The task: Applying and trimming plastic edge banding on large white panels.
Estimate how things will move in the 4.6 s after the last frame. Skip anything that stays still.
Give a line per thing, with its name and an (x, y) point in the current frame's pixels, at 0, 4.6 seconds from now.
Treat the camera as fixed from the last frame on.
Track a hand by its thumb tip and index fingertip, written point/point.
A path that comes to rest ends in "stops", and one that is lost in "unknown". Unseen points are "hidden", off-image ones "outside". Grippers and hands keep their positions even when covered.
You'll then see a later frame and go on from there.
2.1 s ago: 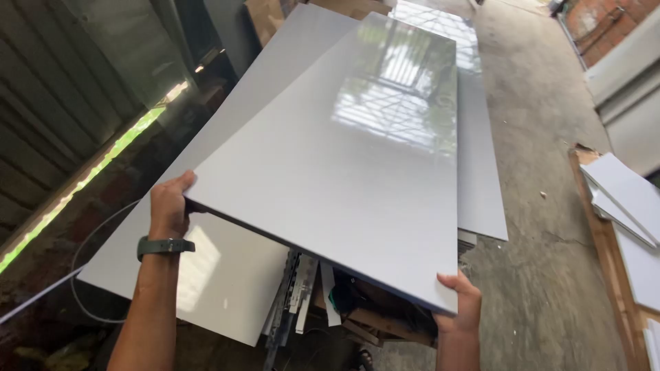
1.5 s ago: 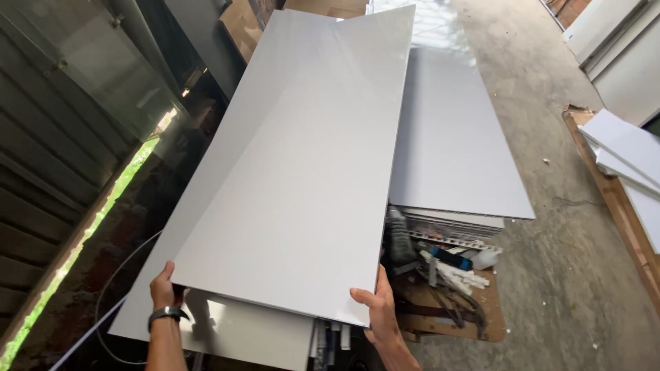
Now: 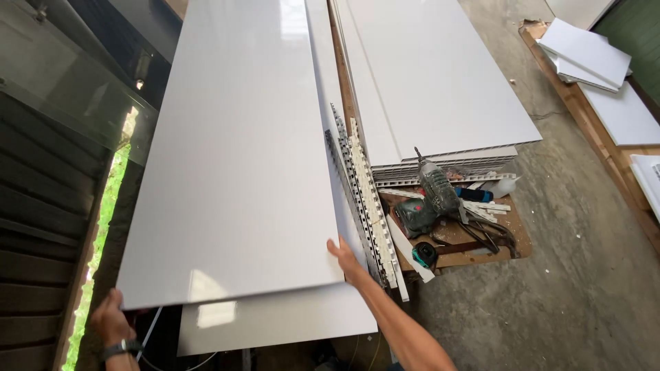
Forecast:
large glossy grey-white panel: (237, 139) (354, 267)
left hand: (109, 287)/(120, 286) outside
right hand: (327, 240)/(323, 234) (515, 239)/(509, 231)

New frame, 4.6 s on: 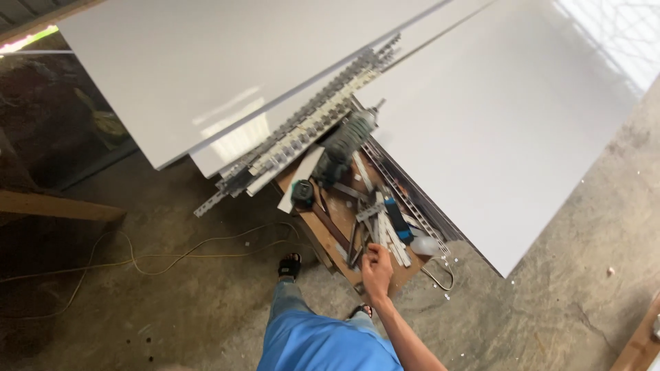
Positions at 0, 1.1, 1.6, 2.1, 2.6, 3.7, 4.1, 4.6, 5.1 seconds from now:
large white hollow panel: (505, 129) (505, 129) (505, 129) (505, 129) (505, 129) (505, 129) (505, 129) (505, 129) (596, 172)
white notched edge strip: hidden (273, 145) (287, 167) (276, 171) (380, 207) (412, 206) (406, 203) (410, 202) (413, 203)
white notched edge strip: hidden (268, 144) (282, 164) (282, 167) (259, 172) stops
metal slip-joint pliers: (357, 241) (342, 220) (342, 237) stops
left hand: outside/(150, 337) (232, 171)/(229, 174) (232, 204)/(237, 219) (242, 211)/(240, 208) (284, 205)/(289, 200) (372, 162)/(348, 145) (364, 159)/(337, 145) (370, 161)/(342, 143) (386, 167)/(375, 159)
right hand: (367, 255)/(371, 246) (334, 236)/(343, 225) (266, 179)/(262, 180) (254, 216)/(257, 213) (414, 298)/(421, 295) (474, 264)/(477, 260) (476, 261)/(480, 259) (478, 260)/(488, 262) (474, 258)/(481, 257)

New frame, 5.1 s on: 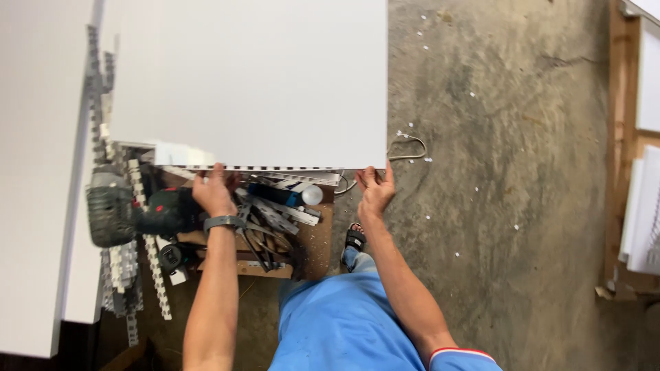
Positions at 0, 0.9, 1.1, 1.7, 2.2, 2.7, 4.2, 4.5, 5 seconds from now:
large white hollow panel: (273, 77) (271, 66) (263, 74) (245, 77) (245, 77) (245, 77) (245, 77) (245, 77) (270, 86)
white notched edge strip: (273, 169) (278, 163) (283, 164) (273, 167) (274, 172) (282, 165) (268, 134) (266, 137) (267, 130)
small white glue bottle: (311, 195) (311, 195) (311, 195) (311, 195) (311, 195) (311, 195) (294, 89) (289, 102) (289, 102)
left hand: (218, 163)/(207, 162) (249, 161)/(235, 154) (243, 162)/(235, 155) (186, 153)/(161, 146) (188, 165)/(158, 163) (190, 161)/(192, 169) (186, 144)/(181, 140) (183, 140)/(179, 138) (195, 144)/(176, 148)
right hand: (368, 166)/(378, 157) (369, 164)/(372, 157) (370, 163)/(372, 155) (369, 166)/(370, 162) (372, 168)/(373, 165) (384, 170)/(389, 161) (284, 99)/(301, 76) (286, 100)/(313, 67) (388, 141)/(383, 142)

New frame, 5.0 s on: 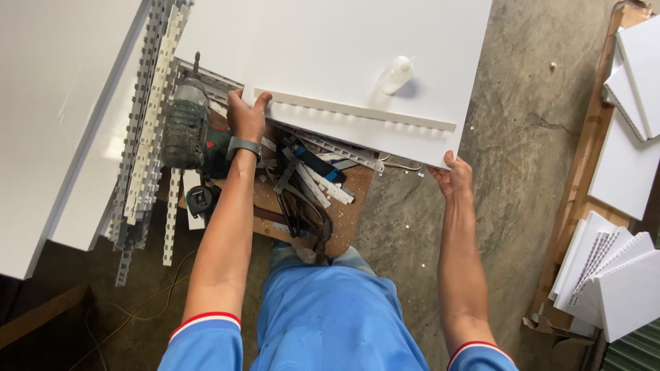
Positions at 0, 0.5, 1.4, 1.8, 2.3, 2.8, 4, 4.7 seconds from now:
metal slip-joint pliers: (292, 209) (292, 209) (303, 206) (344, 210) (345, 193) (340, 190) (339, 215) (326, 185)
left hand: (269, 96)/(244, 93) (263, 121)/(233, 113) (270, 140)/(257, 125) (289, 120)/(249, 67) (289, 116)/(249, 65) (287, 116)/(249, 65) (290, 112)/(253, 63) (293, 114)/(255, 63)
right hand: (449, 149)/(440, 148) (420, 195)/(411, 198) (318, 236)/(323, 240) (334, 219)/(325, 228) (340, 195)/(327, 206) (341, 192)/(328, 201) (334, 222)/(325, 218) (322, 194)/(317, 184)

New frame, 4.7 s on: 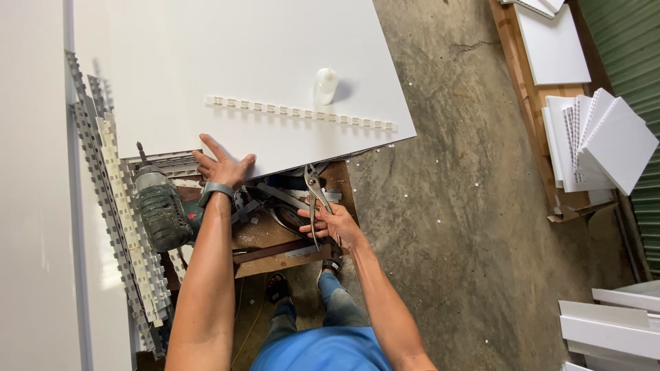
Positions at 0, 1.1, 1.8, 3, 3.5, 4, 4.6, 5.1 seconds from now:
metal slip-joint pliers: (318, 199) (312, 193) (298, 208) (321, 187) (279, 202) (286, 207) (308, 194) (271, 199)
right hand: (319, 209)/(309, 204) (310, 200)/(304, 212) (299, 216)/(292, 207) (324, 197)/(323, 208) (269, 207)/(257, 210) (287, 220)/(278, 211) (306, 200)/(299, 210) (258, 205)/(250, 213)

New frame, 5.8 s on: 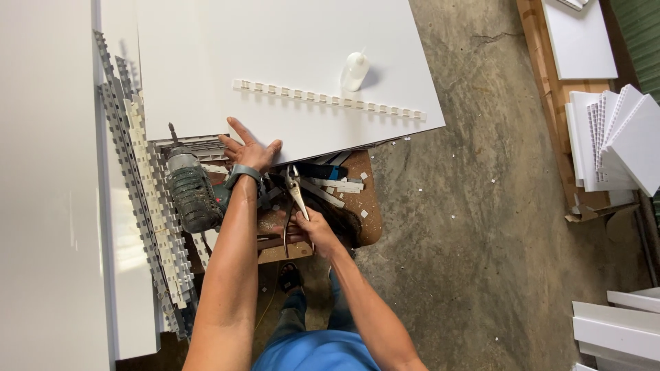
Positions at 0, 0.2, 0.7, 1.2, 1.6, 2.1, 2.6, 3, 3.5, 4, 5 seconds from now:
metal slip-joint pliers: (296, 198) (301, 192) (321, 183) (289, 188) (296, 204) (293, 196) (295, 192) (315, 180) (302, 188) (289, 196) (280, 200)
right hand: (297, 209)/(288, 208) (302, 204)/(292, 197) (324, 186)/(315, 199) (277, 192)/(267, 201) (288, 216)/(276, 226) (298, 208)/(285, 201) (299, 199)/(285, 199) (322, 183)/(311, 193) (269, 201)/(262, 210) (289, 203)/(282, 216) (282, 204)/(277, 209)

